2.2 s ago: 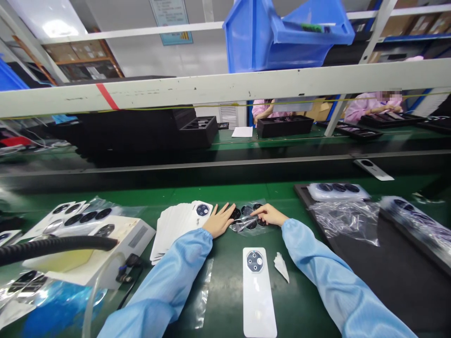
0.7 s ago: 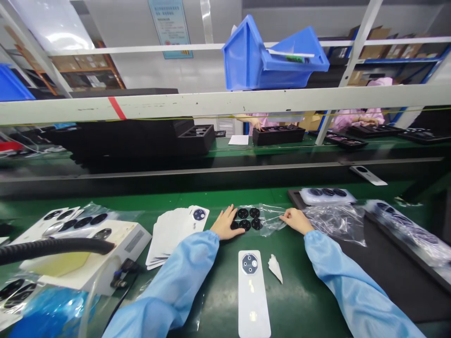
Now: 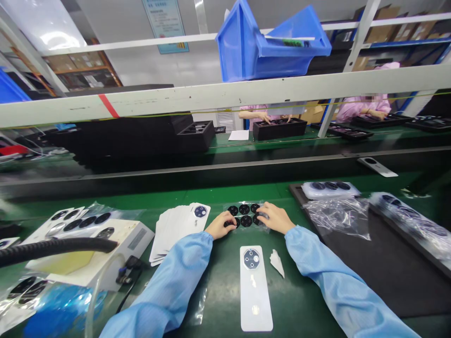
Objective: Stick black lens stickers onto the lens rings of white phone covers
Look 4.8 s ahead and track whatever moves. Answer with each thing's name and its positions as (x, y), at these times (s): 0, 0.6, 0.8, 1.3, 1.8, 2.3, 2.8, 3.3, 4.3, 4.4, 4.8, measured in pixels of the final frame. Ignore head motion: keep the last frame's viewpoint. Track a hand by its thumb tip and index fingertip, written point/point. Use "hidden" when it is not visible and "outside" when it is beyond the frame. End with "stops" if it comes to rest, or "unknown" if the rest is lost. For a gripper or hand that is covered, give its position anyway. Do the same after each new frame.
clear plastic cover film: (247, 216) (244, 217) (244, 217) (273, 217) (290, 219) (221, 252) (170, 284) (176, 291) (169, 300) (169, 301) (166, 316)
clear sheet with blue round films: (200, 300) (200, 300) (200, 300) (200, 300) (200, 300) (200, 300) (200, 300) (200, 300) (167, 293) (167, 294) (165, 306)
left hand: (237, 225)/(238, 220) (229, 231)/(230, 226) (229, 228)/(229, 223) (247, 223)/(246, 208) (246, 218)/(242, 203) (208, 253)/(216, 242) (155, 281)/(149, 269) (181, 287)/(179, 263) (171, 285)/(165, 267) (170, 286)/(167, 267) (173, 295)/(173, 274)
right hand: (259, 216)/(258, 211) (255, 220)/(254, 213) (255, 219)/(254, 213) (276, 215)/(277, 209) (298, 209)/(300, 200) (217, 277)/(208, 258) (185, 266)/(187, 255) (186, 277)/(182, 255) (170, 286)/(174, 273) (168, 290)/(173, 278) (179, 302)/(170, 280)

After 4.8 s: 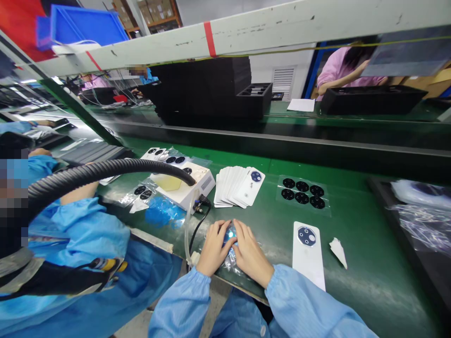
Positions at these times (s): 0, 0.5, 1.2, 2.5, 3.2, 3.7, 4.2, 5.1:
clear plastic cover film: (230, 248) (223, 262) (216, 290) (234, 235) (235, 227) (230, 228) stops
clear sheet with blue round films: (230, 241) (223, 258) (216, 286) (234, 232) (230, 227) (224, 227) stops
left hand: (233, 235)/(233, 221) (217, 292)/(226, 290) (219, 284)/(219, 280) (229, 231)/(231, 214) (238, 229)/(240, 213) (308, 257)/(312, 224) (309, 227)/(308, 228) (307, 233)/(304, 231)
right hand: (237, 243)/(231, 224) (228, 269)/(227, 231) (230, 288)/(224, 258) (236, 254)/(237, 228) (310, 223)/(306, 211) (335, 260)/(329, 239) (305, 261)/(311, 222) (303, 261)/(319, 218)

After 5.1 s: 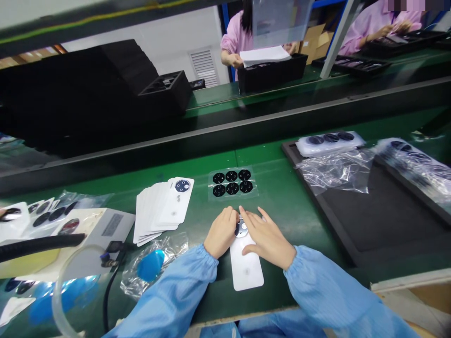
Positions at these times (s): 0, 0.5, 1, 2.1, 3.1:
blue lens ring protective film: (241, 228) (241, 228) (240, 227) (237, 247) hidden
left hand: (242, 221)/(239, 220) (240, 217)/(239, 218) (241, 218)/(239, 217) (229, 251)/(234, 259) (197, 249)/(199, 239)
right hand: (241, 251)/(239, 206) (241, 252)/(239, 209) (241, 252)/(238, 210) (241, 250)/(239, 209) (245, 252)/(246, 229)

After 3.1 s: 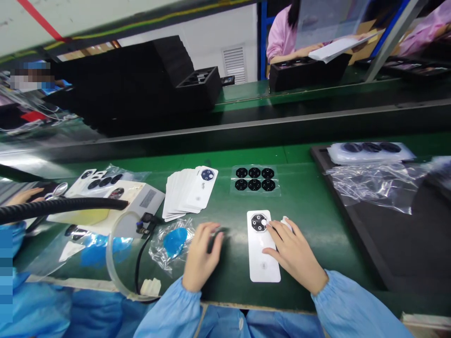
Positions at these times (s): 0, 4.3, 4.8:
white phone cover: (262, 246) hidden (232, 220)
small white wiping cloth: (286, 223) (321, 154) (284, 199)
right hand: (263, 248)/(266, 227) (350, 168)/(353, 143) (293, 190)/(284, 169)

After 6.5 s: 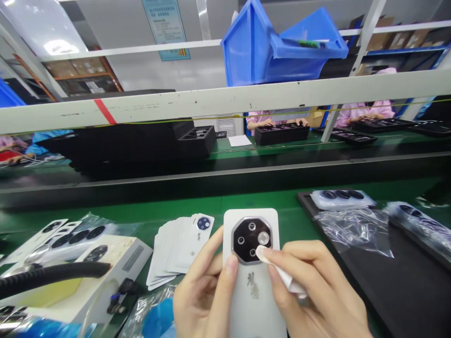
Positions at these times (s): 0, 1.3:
white phone cover: (252, 286) (247, 298)
small white wiping cloth: (280, 270) (292, 292)
left hand: (240, 249)/(224, 228) (229, 249)/(219, 228)
right hand: (275, 264)/(262, 255) (279, 267)/(272, 273)

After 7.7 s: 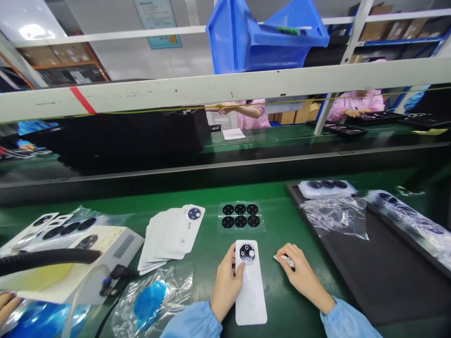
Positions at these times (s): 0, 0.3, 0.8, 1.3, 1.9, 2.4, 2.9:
black round lens sticker: (253, 221) (253, 221) (253, 221) (259, 225) (240, 222) (244, 253) (244, 253)
left hand: (242, 261)/(239, 244) (240, 252)/(238, 240) (254, 219)/(249, 214) (259, 219)/(255, 213) (236, 229)/(234, 215) (235, 244)/(233, 226) (246, 267)/(247, 241)
right hand: (279, 253)/(279, 259) (277, 251)/(271, 236) (254, 233)/(254, 213) (254, 231)/(253, 215) (264, 221)/(264, 208) (252, 275)/(247, 237) (253, 278)/(247, 236)

